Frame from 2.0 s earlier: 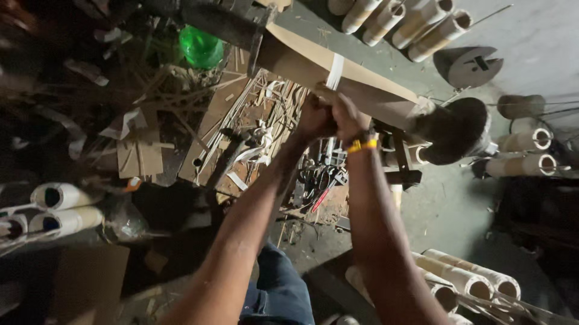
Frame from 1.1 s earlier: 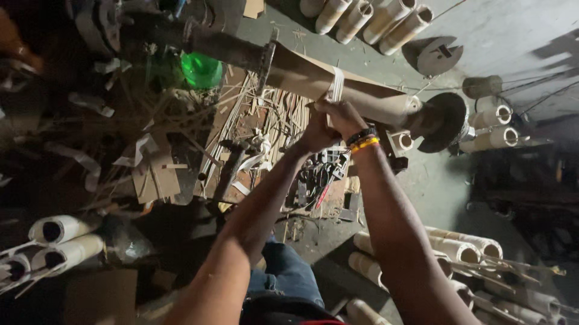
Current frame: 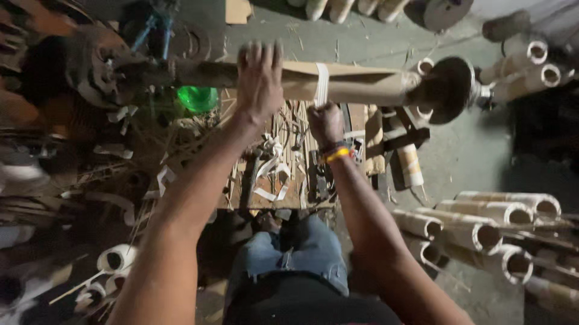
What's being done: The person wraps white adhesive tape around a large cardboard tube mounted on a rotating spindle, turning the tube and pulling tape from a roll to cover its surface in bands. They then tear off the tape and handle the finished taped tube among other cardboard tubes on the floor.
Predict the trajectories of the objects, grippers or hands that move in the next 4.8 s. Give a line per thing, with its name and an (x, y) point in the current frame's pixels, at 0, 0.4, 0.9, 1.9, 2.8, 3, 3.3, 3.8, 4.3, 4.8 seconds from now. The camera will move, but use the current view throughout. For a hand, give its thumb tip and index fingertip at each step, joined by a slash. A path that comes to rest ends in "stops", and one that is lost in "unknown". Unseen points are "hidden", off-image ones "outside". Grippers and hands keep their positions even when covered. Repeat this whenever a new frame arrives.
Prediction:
large brown cardboard tube: (335, 84) (331, 85) (320, 87) stops
white tape strip: (322, 88) (312, 93) (307, 88) (317, 97) (313, 97) (311, 98) (311, 96) (312, 95) stops
left hand: (277, 84)/(273, 45) (279, 100)/(273, 57) (230, 135)/(213, 116) (168, 103)/(168, 100) (283, 108)/(268, 79) (270, 110)/(258, 78) (296, 106)/(289, 79) (297, 106)/(300, 80) (200, 104)/(184, 82) (195, 96)/(176, 84)
right hand: (313, 107)/(316, 115) (304, 113)/(308, 122) (296, 109)/(302, 120) (306, 116)/(314, 124) (303, 117)/(311, 123) (302, 116)/(310, 123) (302, 115)/(308, 122) (303, 115)/(310, 120) stops

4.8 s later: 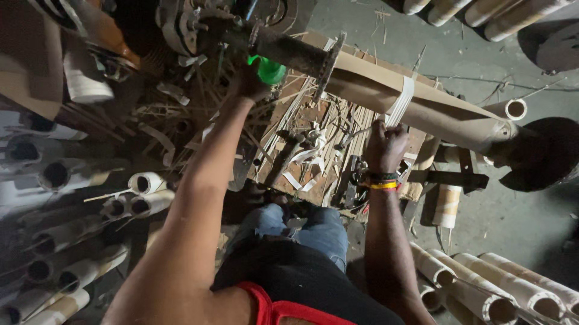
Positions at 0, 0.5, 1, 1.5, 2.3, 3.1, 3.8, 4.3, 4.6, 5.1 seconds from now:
white tape strip: (401, 104) (401, 104) (389, 94) (376, 102) (373, 100) (374, 101) (374, 101) (376, 101) stops
left hand: (273, 67)/(260, 48) (233, 66)/(243, 69) (415, 158)/(446, 123) (418, 142)/(452, 102) (431, 165)/(467, 118) (430, 145)/(476, 116) (413, 134)/(438, 105) (427, 140)/(468, 119) (426, 134)/(478, 117) (413, 150)/(440, 128)
right hand: (379, 121)/(383, 133) (378, 120)/(384, 129) (362, 118)/(370, 125) (356, 122)/(362, 128) (352, 125)/(357, 129) (354, 121)/(357, 126) (356, 122)/(358, 127) (354, 125)/(354, 130) (358, 123)/(357, 127) (367, 125)/(363, 125)

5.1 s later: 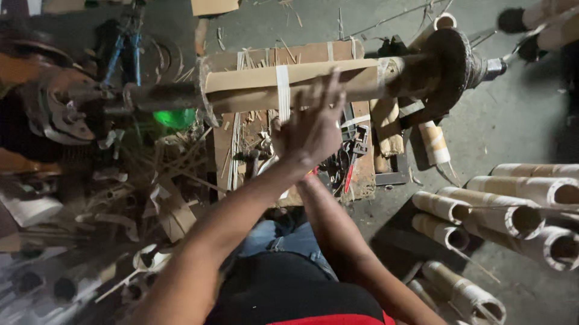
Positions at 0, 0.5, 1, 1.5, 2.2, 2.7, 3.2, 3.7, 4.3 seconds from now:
white tape strip: (283, 93) (291, 79) (290, 69) (294, 78) (292, 86) (289, 74) (279, 74) (284, 77) (284, 87)
left hand: (329, 122)/(337, 91) (295, 89)/(288, 96) (294, 71)/(288, 82) (288, 66)/(283, 78) (275, 70)/(255, 55) (297, 81)/(299, 95) (284, 62)/(295, 81) (287, 98)/(290, 98) (289, 109)/(296, 115)
right hand: (281, 119)/(282, 120) (286, 114)/(295, 110) (286, 112)/(298, 100) (291, 117)/(298, 100) (286, 113)/(294, 103) (278, 122)/(295, 103) (274, 118)/(284, 107) (289, 128)/(290, 125) (289, 137)/(291, 120)

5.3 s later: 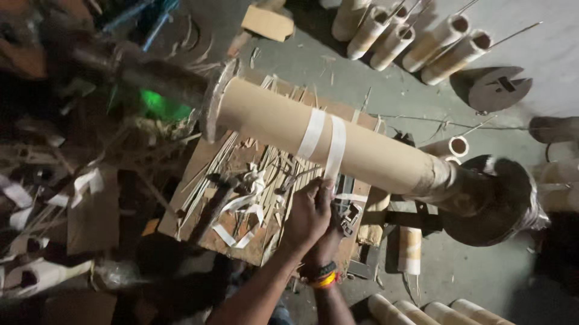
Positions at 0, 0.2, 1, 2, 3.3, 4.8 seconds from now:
large brown cardboard tube: (329, 140) (328, 138) (325, 133) (315, 141) (303, 147) (329, 132)
white tape strip: (335, 156) (337, 160) (356, 164) (361, 179) (380, 202) (391, 174)
left hand: (328, 187)/(329, 188) (330, 187)/(325, 194) (349, 191)/(350, 191) (350, 212)/(353, 210) (370, 233)/(373, 229) (377, 203)/(378, 200)
right hand: (315, 207)/(324, 188) (326, 215)/(326, 199) (349, 227)/(326, 214) (337, 236)/(327, 225) (346, 257)/(338, 248) (307, 248)/(314, 244)

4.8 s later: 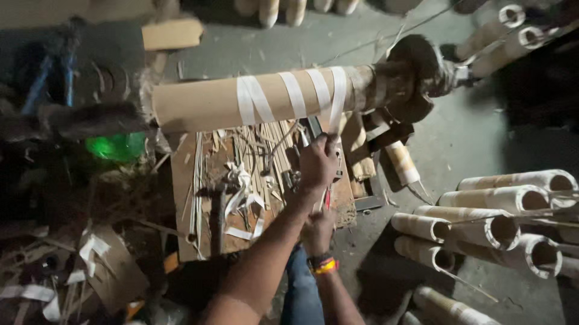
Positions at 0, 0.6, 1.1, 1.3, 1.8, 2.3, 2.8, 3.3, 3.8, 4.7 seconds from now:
large brown cardboard tube: (261, 99) (270, 91) (253, 100) (227, 109) (257, 99) (246, 106) (239, 114) (231, 122) (263, 116) (281, 113)
white tape strip: (337, 108) (331, 100) (306, 118) (298, 129) (287, 119) (268, 137) (235, 153) (232, 137) (242, 140) (234, 142)
left hand: (336, 137)/(336, 134) (328, 120)/(323, 129) (301, 140)/(298, 141) (291, 150)/(290, 150) (274, 153)/(275, 150) (251, 167)/(254, 166) (232, 168)/(229, 177) (223, 165)/(226, 166) (219, 176)/(221, 175) (210, 182)/(214, 178)
right hand: (306, 206)/(310, 200) (285, 197)/(296, 191) (264, 187)/(277, 179) (253, 205)/(270, 196) (237, 191)/(248, 186) (215, 212)/(222, 209) (195, 218)/(207, 212) (201, 205)/(212, 198) (212, 219)/(218, 213) (205, 225)/(212, 219)

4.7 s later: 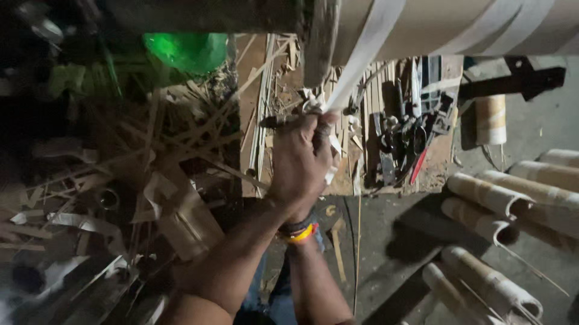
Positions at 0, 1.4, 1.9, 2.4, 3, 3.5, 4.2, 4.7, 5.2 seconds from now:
large brown cardboard tube: (470, 25) outside outside outside outside outside outside outside outside
white tape strip: (358, 63) (343, 33) (379, 18) outside outside (419, 29) (436, 19) (440, 16) outside
left hand: (328, 126)/(334, 120) (337, 99)/(341, 93) (378, 81)/(384, 71) (402, 59)/(410, 50) (439, 28)/(427, 30) (418, 105)/(438, 112) (412, 114)/(429, 114) outside outside
right hand: (284, 169)/(290, 162) (316, 159)/(318, 148) (372, 138)/(369, 130) (394, 134)/(400, 131) (407, 143)/(414, 144) (416, 100)/(424, 85) (448, 57)/(442, 67) outside outside

